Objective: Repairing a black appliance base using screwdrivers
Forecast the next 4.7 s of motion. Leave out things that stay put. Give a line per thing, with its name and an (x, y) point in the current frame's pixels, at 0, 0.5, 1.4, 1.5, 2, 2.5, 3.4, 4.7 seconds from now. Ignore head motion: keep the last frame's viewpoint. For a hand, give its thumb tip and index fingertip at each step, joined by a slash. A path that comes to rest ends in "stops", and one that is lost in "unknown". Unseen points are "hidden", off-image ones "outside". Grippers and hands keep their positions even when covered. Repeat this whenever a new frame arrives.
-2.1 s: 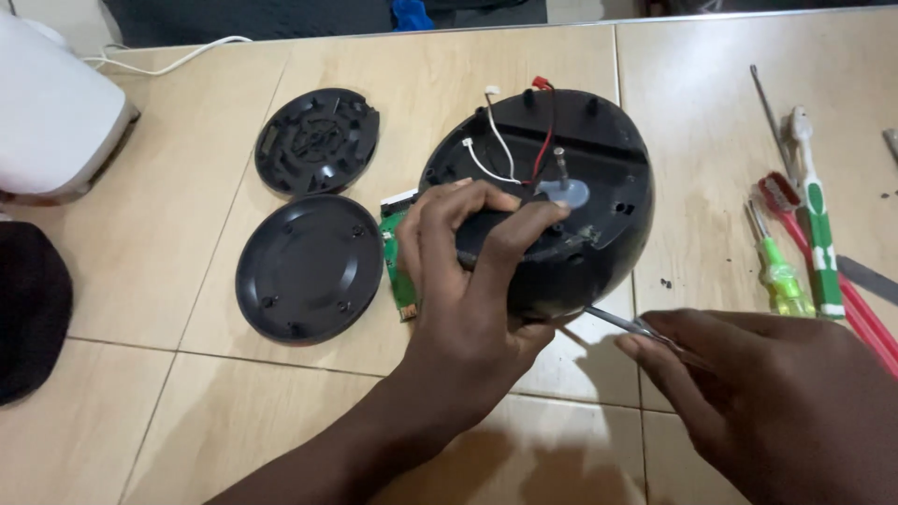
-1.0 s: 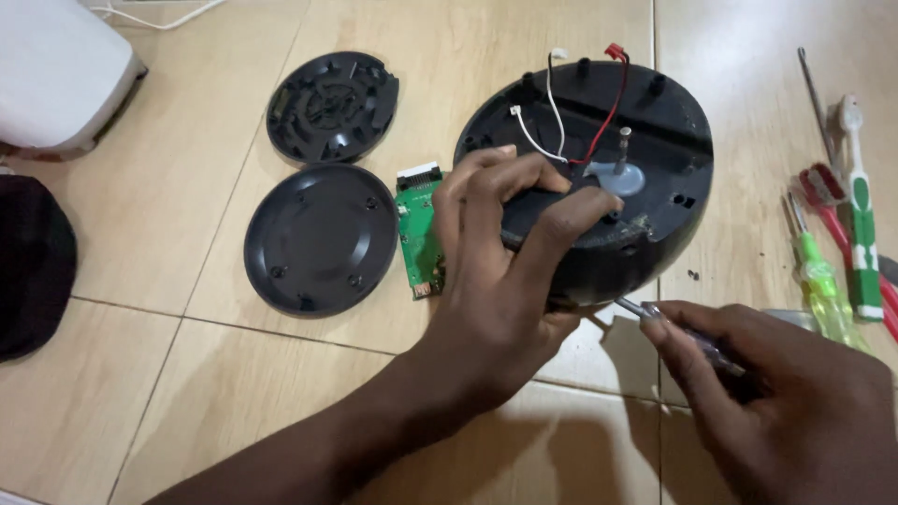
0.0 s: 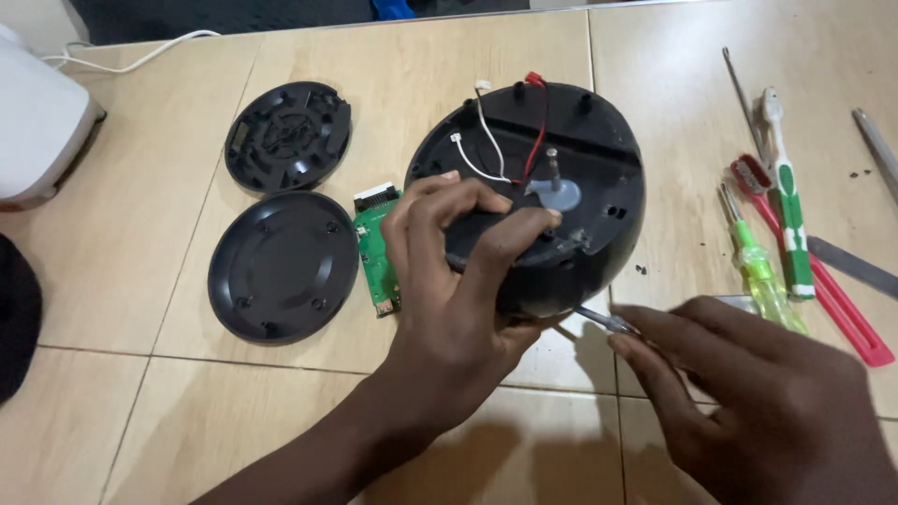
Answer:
black round appliance base with wires: (528, 198) (527, 194) (516, 191) (519, 192) (541, 196) (573, 210) (571, 211) hidden
small clear-handled screwdriver: (634, 335) (617, 326) (753, 345) (880, 333) outside outside stops
left hand: (553, 284)/(545, 216) (540, 284)/(543, 212) (550, 278)/(542, 210) (552, 282)/(548, 210) (531, 305)/(587, 224) (570, 326)/(607, 220) (589, 323)/(602, 235) unknown
right hand: (628, 340)/(619, 321) (628, 344)/(603, 312) (773, 366)/(773, 322) (867, 341)/(875, 312) (897, 304)/outside outside outside outside

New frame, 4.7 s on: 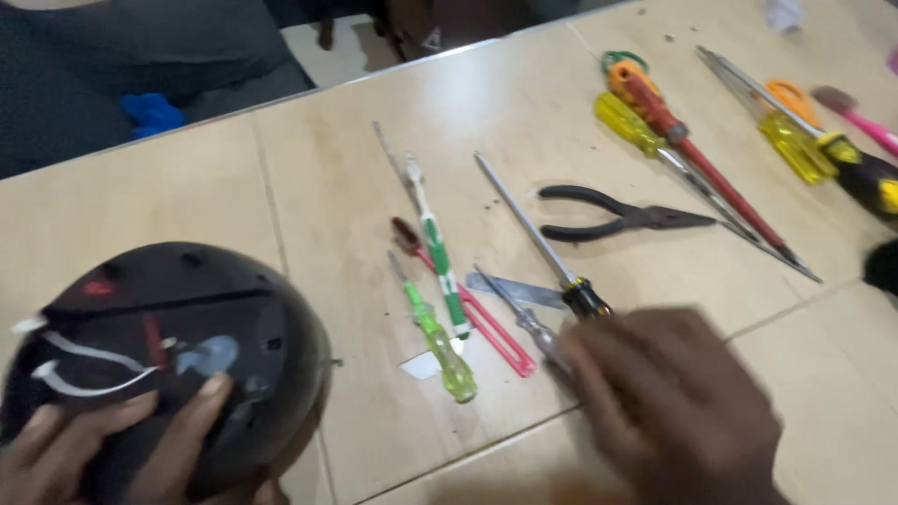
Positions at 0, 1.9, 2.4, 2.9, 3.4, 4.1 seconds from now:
black round appliance base with wires: hidden hidden hidden (137, 402) (38, 409) outside
long yellow-handled screwdriver: (766, 121) (756, 114) (707, 249) (562, 388) (518, 372) (450, 416)
right hand: (561, 335)/(570, 331) (756, 152)/(793, 117) (781, 282)/(780, 260) (638, 435)/(627, 379) (590, 402)/(579, 357) (532, 443)/(521, 393)

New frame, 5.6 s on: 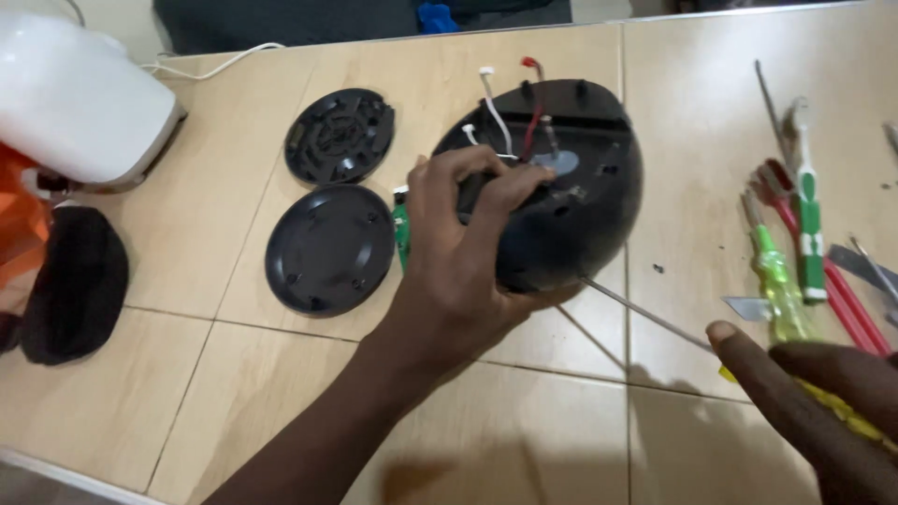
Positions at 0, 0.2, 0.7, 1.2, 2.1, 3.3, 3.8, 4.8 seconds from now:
black round appliance base with wires: (542, 185) (541, 185) (555, 187) (550, 185) (551, 185) (554, 195) (550, 201) (544, 203)
long yellow-handled screwdriver: hidden (730, 372) (701, 366) (694, 359) (670, 352) (644, 368) (684, 387) (666, 395)
left hand: (579, 277)/(545, 172) (576, 274)/(540, 178) (579, 287)/(560, 191) (581, 272)/(554, 181) (586, 269)/(552, 189) (578, 271)/(559, 210) (578, 289)/(553, 203) (572, 297)/(550, 222)

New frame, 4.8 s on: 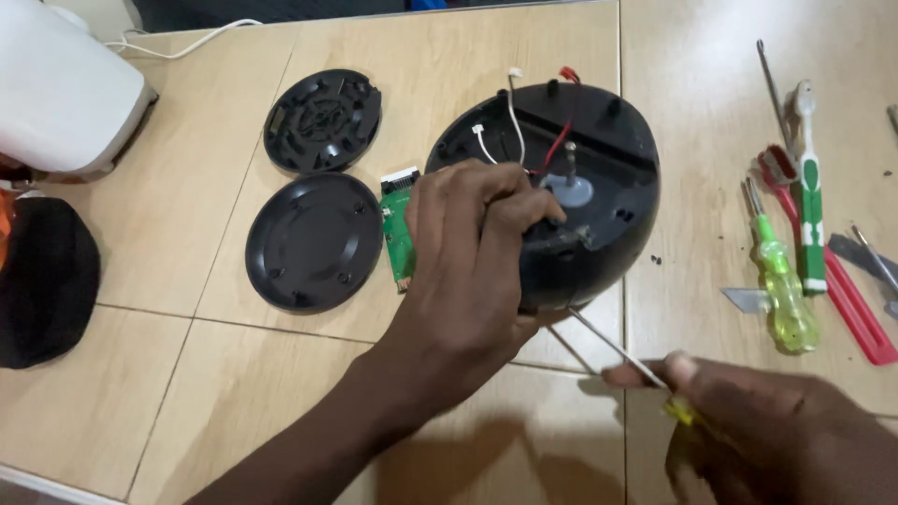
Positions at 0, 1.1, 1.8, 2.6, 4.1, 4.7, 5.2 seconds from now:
black round appliance base with wires: (544, 194) (549, 207) (554, 216) (544, 218) (550, 216) (527, 198) (524, 190)
long yellow-handled screwdriver: (669, 393) (669, 381) (670, 398) (687, 400) (701, 387) (685, 370) (666, 339)
left hand: (573, 293)/(553, 214) (575, 306)/(566, 218) (568, 314)/(565, 232) (567, 312)/(559, 233) (536, 331)/(565, 236) (541, 274)/(547, 216) (541, 276)/(552, 206)
right hand: (677, 408)/(653, 360) (674, 409)/(638, 356) (673, 440)/(637, 377) outside/(656, 377) (720, 419)/(669, 362) (661, 378)/(641, 321) (667, 436)/(633, 315)

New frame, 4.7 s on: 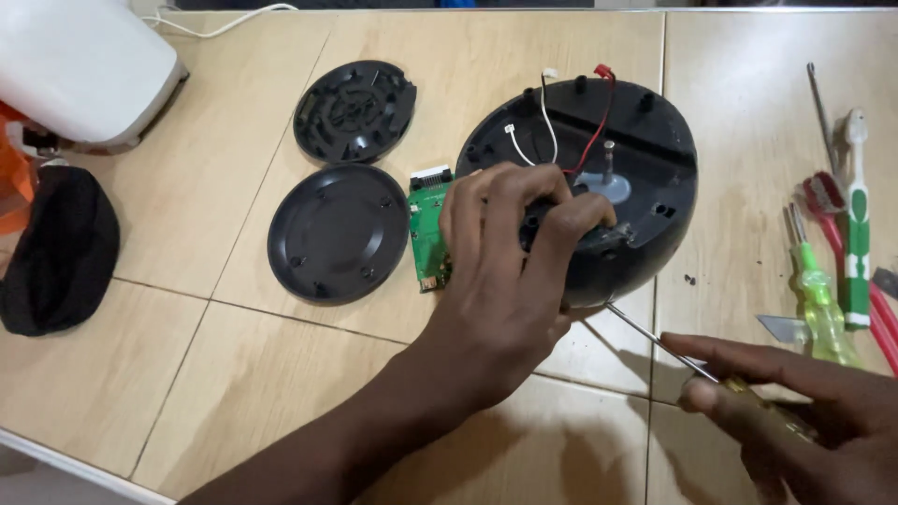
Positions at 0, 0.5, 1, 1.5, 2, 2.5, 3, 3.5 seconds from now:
black round appliance base with wires: (578, 192) (573, 184) (576, 188) (572, 183) (570, 180) (565, 177) (564, 179) (563, 184)
long yellow-handled screwdriver: (718, 382) (705, 349) (699, 352) (722, 372) (688, 353) (721, 352) (706, 350) (704, 355)
left hand: (582, 272)/(604, 212) (578, 274)/(609, 202) (535, 280)/(614, 209) (534, 273)/(611, 216) (573, 263)/(611, 197) (537, 299)/(605, 183) (556, 281)/(609, 190) (574, 276)/(611, 197)
right hand: (692, 388)/(674, 329) (698, 448)/(672, 321) (740, 383)/(653, 319) (668, 389)/(654, 328) (712, 372)/(663, 335) (746, 432)/(685, 341) (691, 354)/(673, 324) (706, 371)/(685, 328)

